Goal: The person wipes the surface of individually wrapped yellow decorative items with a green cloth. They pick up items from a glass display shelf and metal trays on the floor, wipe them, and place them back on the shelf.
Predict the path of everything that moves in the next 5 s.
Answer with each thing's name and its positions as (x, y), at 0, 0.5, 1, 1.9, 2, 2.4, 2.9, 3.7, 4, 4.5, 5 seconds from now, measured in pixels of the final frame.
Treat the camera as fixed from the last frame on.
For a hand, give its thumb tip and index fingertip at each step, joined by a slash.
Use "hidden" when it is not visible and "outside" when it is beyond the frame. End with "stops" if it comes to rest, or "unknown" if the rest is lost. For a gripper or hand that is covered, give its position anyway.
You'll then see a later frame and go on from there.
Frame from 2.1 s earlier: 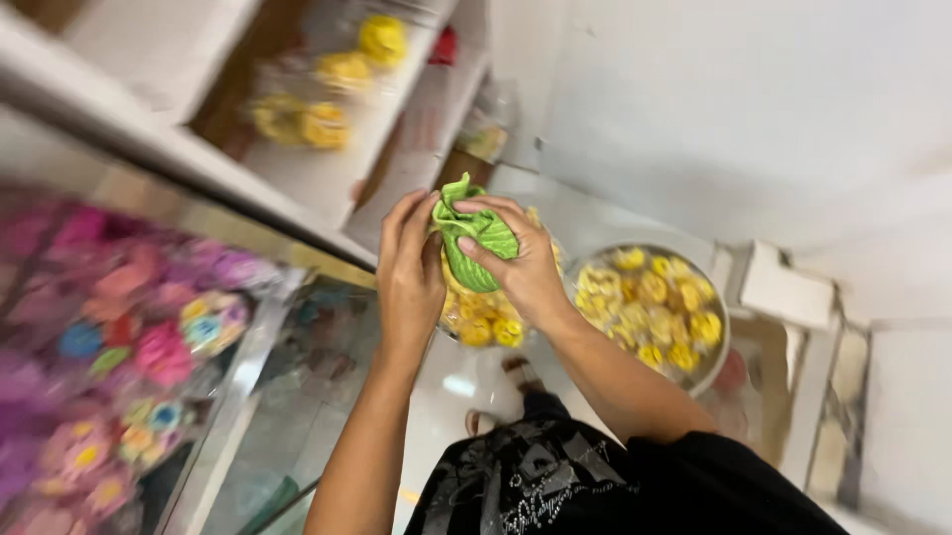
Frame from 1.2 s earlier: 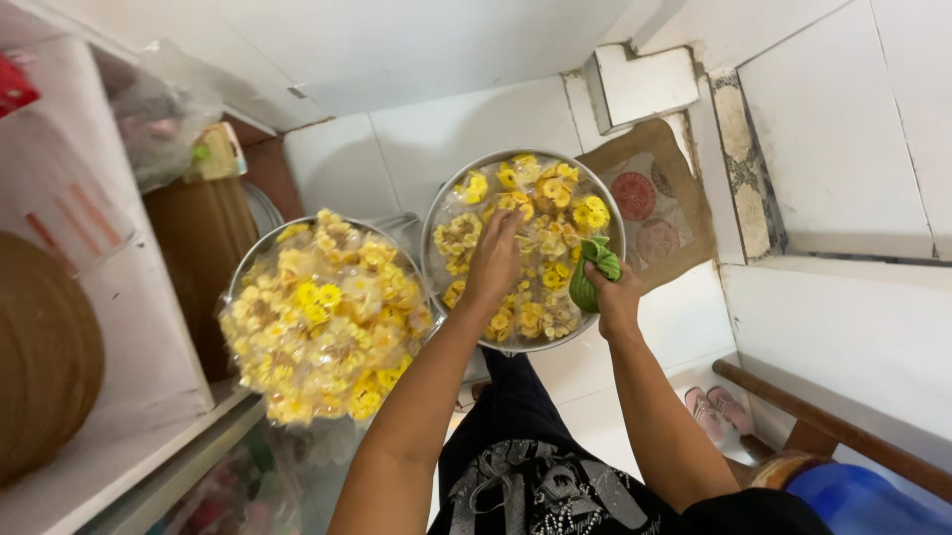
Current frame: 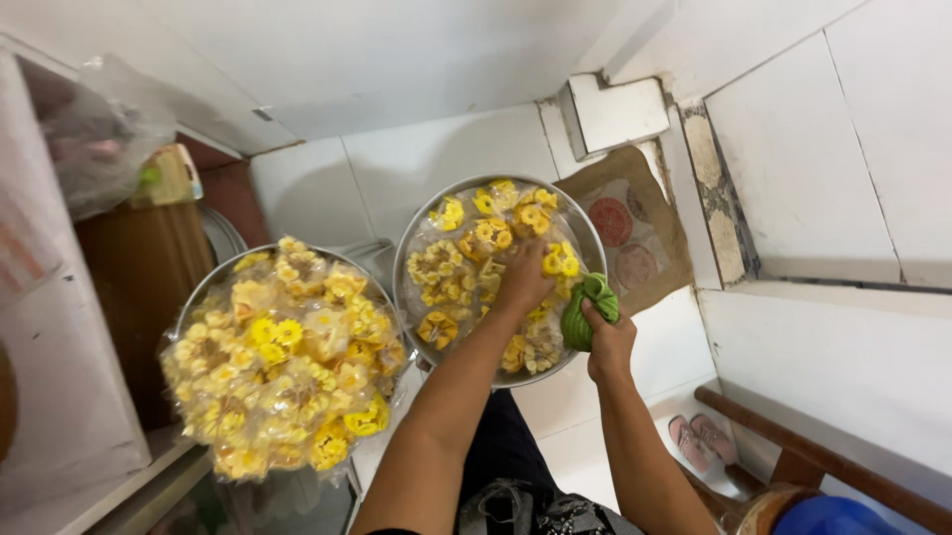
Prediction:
green cloth: (588, 309) (489, 293) outside hidden hidden hidden hidden hidden hidden hidden hidden
wrapped bright yellow flower decoration: (561, 260) (446, 264) (30, 530) outside hidden hidden hidden hidden hidden hidden hidden
left hand: (560, 282)/(557, 249) (437, 317)/(425, 266) outside unknown
right hand: (578, 294)/(593, 291) (483, 301)/(485, 266) outside unknown

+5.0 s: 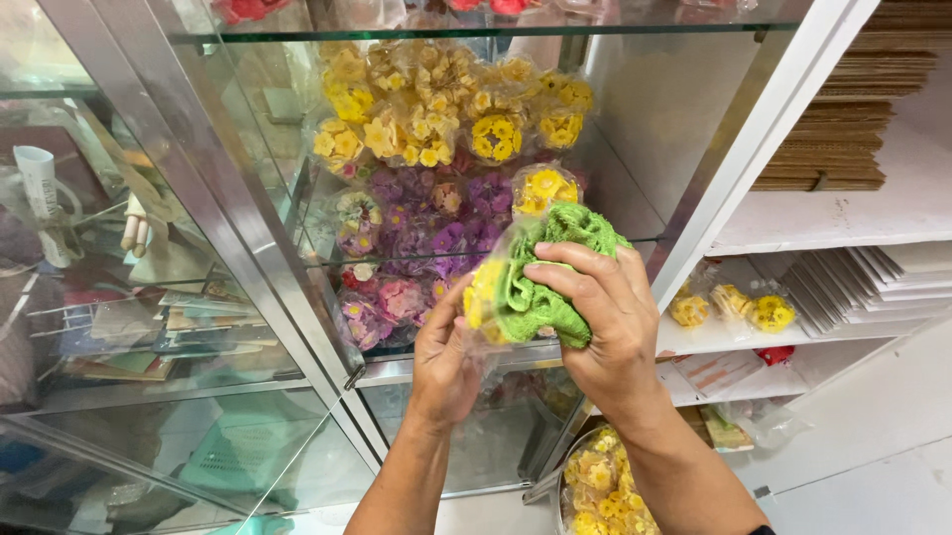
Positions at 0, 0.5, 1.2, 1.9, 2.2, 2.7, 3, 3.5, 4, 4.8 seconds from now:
green cloth: (556, 275) (523, 329) (543, 275) (582, 295) (552, 334) (566, 291) (532, 346) (563, 288) (554, 281) (551, 272)
wrapped bright yellow flower decoration: (488, 299) (491, 268) (484, 278) (466, 267) (487, 277) (500, 301) (504, 283) (498, 298) (493, 294) (489, 298)
left hand: (462, 327)/(471, 282) (453, 306)/(462, 264) (453, 307)/(463, 267) (471, 304)/(417, 251) (506, 322)/(453, 259) (517, 339)/(489, 288) (508, 331)/(476, 280) (508, 337)/(466, 282) (507, 329)/(473, 277) (475, 331)/(473, 288)
right hand: (537, 297)/(521, 280) (500, 365)/(485, 340) (532, 299)/(523, 277) (585, 328)/(580, 292) (538, 370)/(540, 340) (569, 319)/(555, 291) (531, 366)/(508, 353) (557, 310)/(553, 291) (543, 305)/(535, 290) (578, 314)/(531, 279)

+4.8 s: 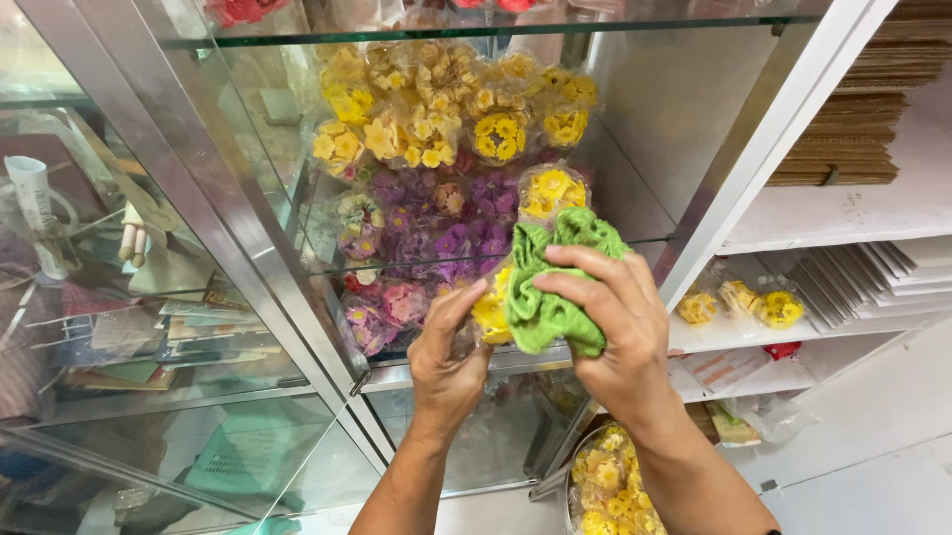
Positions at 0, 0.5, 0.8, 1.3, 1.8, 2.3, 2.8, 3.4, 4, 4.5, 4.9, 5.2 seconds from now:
green cloth: (562, 279) (513, 350) (546, 297) (536, 320) (536, 327) (574, 284) (547, 334) (587, 296) (551, 337) (555, 320) (562, 317) (568, 296)
wrapped bright yellow flower decoration: (497, 305) (495, 275) (488, 284) (483, 283) (483, 281) (496, 293) (488, 283) (513, 293) (508, 280) (502, 281) (511, 289) (510, 292)
left hand: (483, 338)/(481, 296) (478, 321)/(463, 276) (511, 327)/(471, 280) (504, 325)/(454, 274) (496, 323)/(443, 263) (506, 336)/(467, 278) (485, 317)/(453, 277) (495, 315)/(485, 271) (499, 315)/(494, 272) (509, 317)/(484, 273) (514, 324)/(498, 282) (496, 307)/(489, 271)
right hand: (590, 322)/(543, 287) (520, 379)/(483, 361) (529, 322)/(511, 307) (524, 342)/(502, 332) (521, 355)/(525, 330) (580, 336)/(565, 293) (536, 362)/(537, 339) (571, 319)/(577, 292) (542, 362)/(537, 343) (566, 353)/(544, 326) (563, 344)/(555, 320) (555, 320)/(557, 303)

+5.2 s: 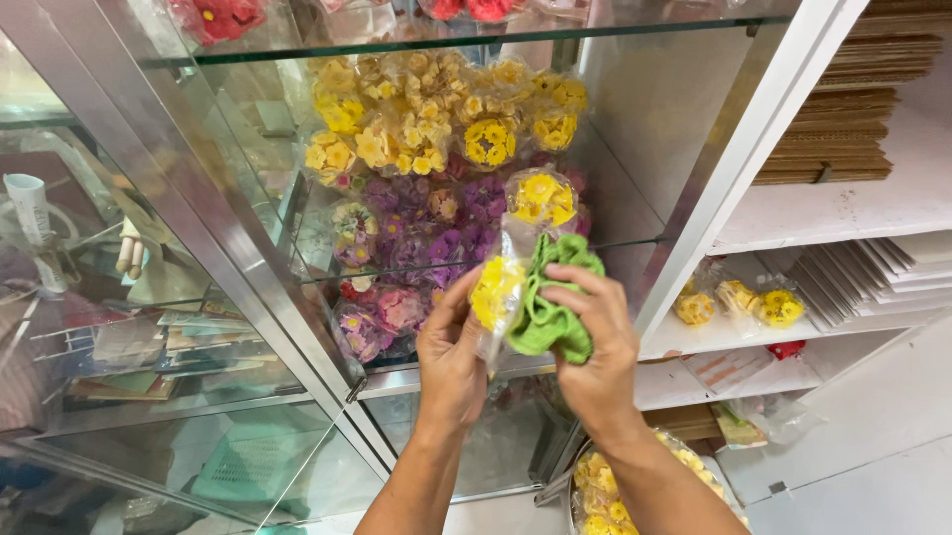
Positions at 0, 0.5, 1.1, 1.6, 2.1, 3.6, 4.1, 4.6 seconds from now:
green cloth: (553, 296) (516, 316) (595, 246) (605, 249) (690, 405) outside outside outside
wrapped bright yellow flower decoration: (498, 293) (481, 242) (488, 208) (486, 206) (499, 209) stops
left hand: (484, 308)/(477, 272) (464, 270)/(452, 235) (484, 221)/(481, 199) (501, 221)/(486, 185) (671, 346)/(687, 329) outside outside outside
right hand: (542, 320)/(541, 303) (506, 340)/(500, 323) (581, 263)/(595, 234) (586, 265)/(603, 238) (673, 422)/(695, 403) outside outside outside

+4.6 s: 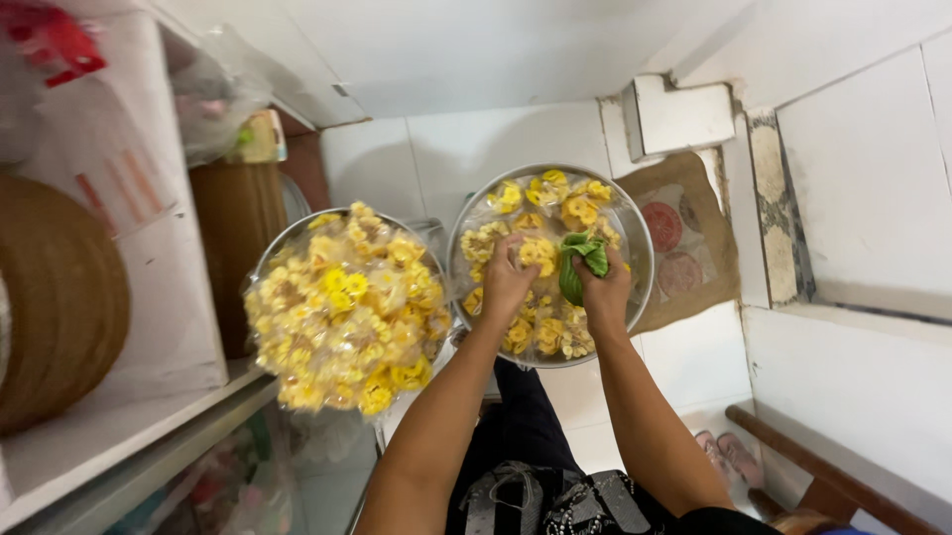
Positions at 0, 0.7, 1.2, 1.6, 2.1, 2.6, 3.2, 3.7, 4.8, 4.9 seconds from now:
green cloth: (582, 265) (237, 383) hidden hidden hidden hidden hidden hidden hidden hidden
wrapped pale yellow flower decoration: (537, 256) outside hidden hidden hidden hidden hidden hidden hidden hidden
left hand: (552, 266)/(525, 233) (271, 496)/(183, 474) unknown
right hand: (569, 251)/(585, 238) (285, 408)/(223, 405) unknown

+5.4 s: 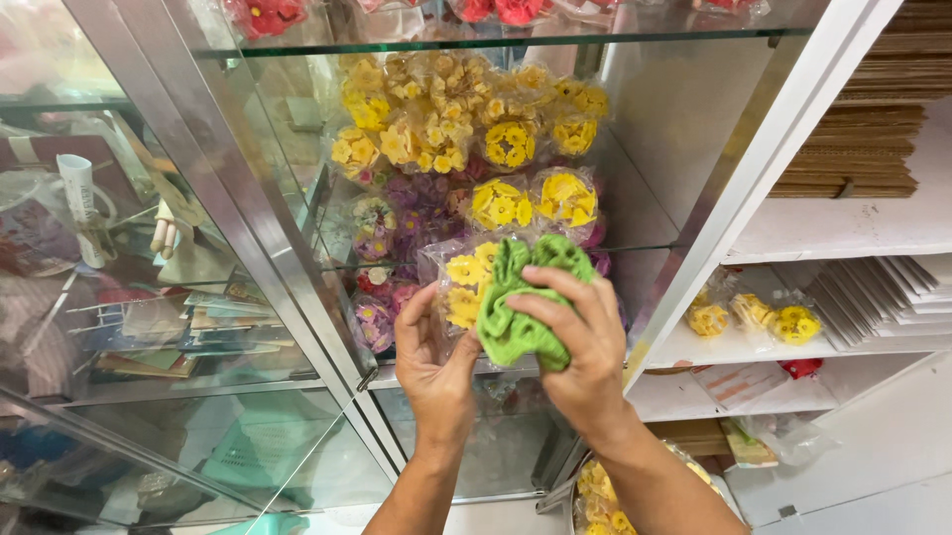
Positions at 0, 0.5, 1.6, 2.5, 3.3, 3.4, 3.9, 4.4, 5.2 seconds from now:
green cloth: (531, 300) (526, 331) (558, 316) (560, 306) (545, 305) (522, 334) (555, 278) (521, 334) (524, 338)
wrapped pale yellow flower decoration: (469, 282) (477, 281) (502, 278) (499, 287) (487, 298) (498, 280) (487, 295) (483, 279) (488, 272)
left hand: (479, 334)/(434, 299) (473, 330)/(432, 295) (474, 320)/(468, 275) (491, 319)/(475, 273) (494, 329)/(483, 291) (502, 334)/(479, 289) (487, 335)/(467, 297) (471, 325)/(451, 293) (474, 315)/(461, 283)
right hand: (525, 323)/(515, 304) (524, 360)/(506, 339) (542, 341)/(545, 321) (552, 324)/(534, 315) (529, 330)/(513, 316) (528, 359)/(501, 339) (568, 307)/(539, 282) (538, 361)/(499, 340) (544, 370)/(501, 346)

